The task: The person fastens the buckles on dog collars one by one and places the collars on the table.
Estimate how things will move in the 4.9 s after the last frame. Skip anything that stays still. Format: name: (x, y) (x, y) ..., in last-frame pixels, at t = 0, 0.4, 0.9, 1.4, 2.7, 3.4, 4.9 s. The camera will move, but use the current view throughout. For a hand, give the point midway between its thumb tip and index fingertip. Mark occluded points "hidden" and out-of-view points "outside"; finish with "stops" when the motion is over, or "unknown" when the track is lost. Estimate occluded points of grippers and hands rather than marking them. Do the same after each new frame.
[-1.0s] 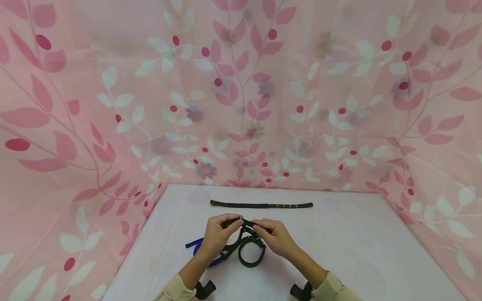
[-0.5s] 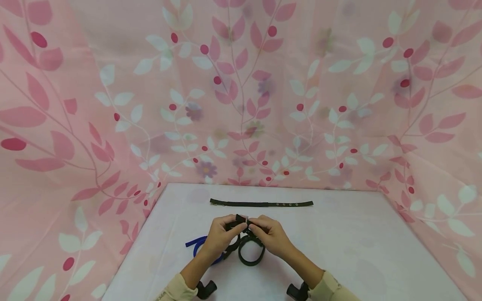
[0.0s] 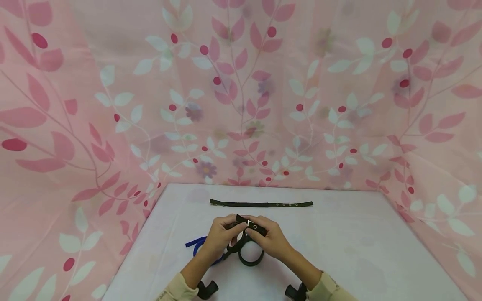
black dog collar: (245, 232) (245, 228) (240, 224) (244, 224) (247, 230) (249, 234) (255, 213)
left hand: (245, 226) (245, 217) (235, 208) (214, 197) (210, 196) (214, 200) (247, 217)
right hand: (243, 225) (243, 223) (247, 221) (247, 225) (248, 231) (250, 233) (259, 213)

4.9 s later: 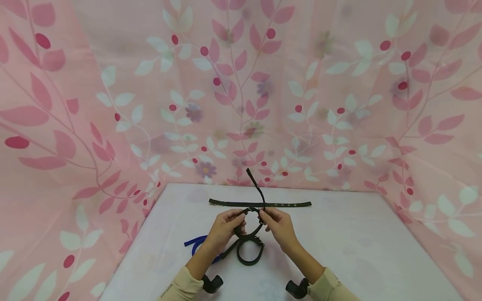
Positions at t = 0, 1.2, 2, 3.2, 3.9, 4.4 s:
black dog collar: (253, 213) (258, 223) (250, 222) (245, 224) stops
left hand: (245, 216) (256, 220) (247, 214) (245, 219) stops
right hand: (257, 213) (265, 197) (263, 206) (254, 223) (251, 224) (249, 222)

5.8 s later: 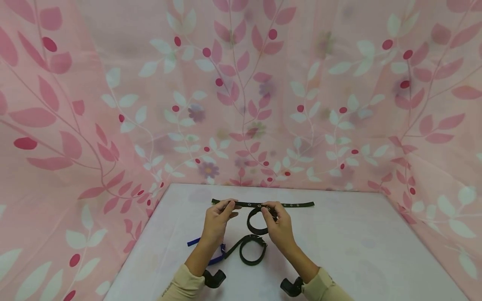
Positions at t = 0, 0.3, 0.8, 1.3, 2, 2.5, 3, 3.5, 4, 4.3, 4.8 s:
black dog collar: (257, 216) (259, 215) (259, 219) (258, 224) (260, 224) (272, 230) (287, 241) (293, 246) stops
left hand: (235, 203) (232, 203) (246, 215) (256, 215) (258, 222) (268, 231) (282, 246) (287, 250) (283, 243) (260, 213) (229, 205)
right hand: (260, 209) (263, 207) (262, 210) (261, 210) (260, 227) (272, 232) (286, 242) (293, 246) (291, 245) (295, 220) (295, 214)

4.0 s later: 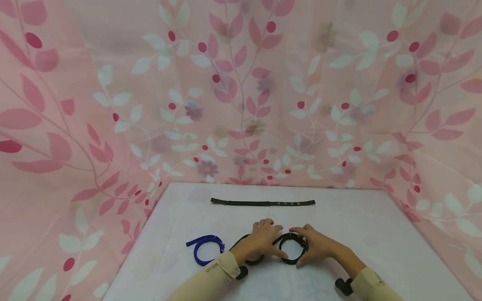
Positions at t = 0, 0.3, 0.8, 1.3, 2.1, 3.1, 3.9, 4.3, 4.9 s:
black dog collar: (292, 247) (287, 256) stops
olive green dog collar: (263, 203) (263, 203) (263, 203) (263, 203) (258, 212) (256, 227) (254, 243) (255, 244) (254, 253)
left hand: (284, 243) (260, 213) (228, 204) (219, 200) (212, 214) (209, 208) (201, 203) (203, 201) (222, 210)
right hand: (291, 246) (295, 220) (296, 214) (296, 203) (301, 220) (302, 214) (296, 216) (290, 218) (280, 223)

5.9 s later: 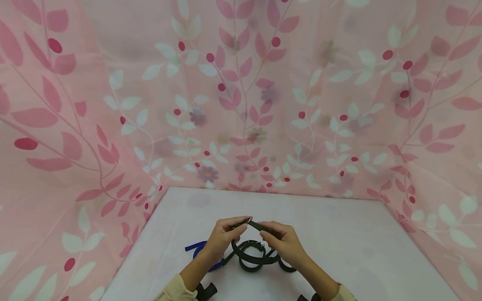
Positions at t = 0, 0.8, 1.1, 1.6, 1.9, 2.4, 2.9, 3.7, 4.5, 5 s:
olive green dog collar: (255, 255) (256, 252) (256, 253) (256, 250) (255, 246) (257, 241) (260, 236) (263, 237) (260, 244) (256, 250)
left hand: (248, 224) (253, 226) (254, 228) (245, 217) (237, 211) (221, 201) (209, 197) (212, 203) (256, 243) (256, 248)

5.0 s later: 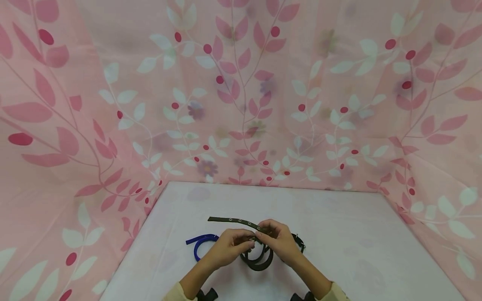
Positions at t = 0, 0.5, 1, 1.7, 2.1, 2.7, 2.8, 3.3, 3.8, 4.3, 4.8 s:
olive green dog collar: (256, 244) (257, 245) (254, 243) (247, 232) (245, 231) (244, 232) (244, 234) (243, 237) (243, 241) (243, 233) (242, 236)
left hand: (256, 242) (254, 247) (251, 243) (241, 227) (240, 224) (243, 230) (244, 231) (246, 229) (246, 224) (241, 217) (242, 218)
right hand: (255, 232) (263, 219) (271, 214) (267, 221) (260, 230) (253, 237) (252, 236) (248, 234) (247, 232) (249, 229) (247, 228)

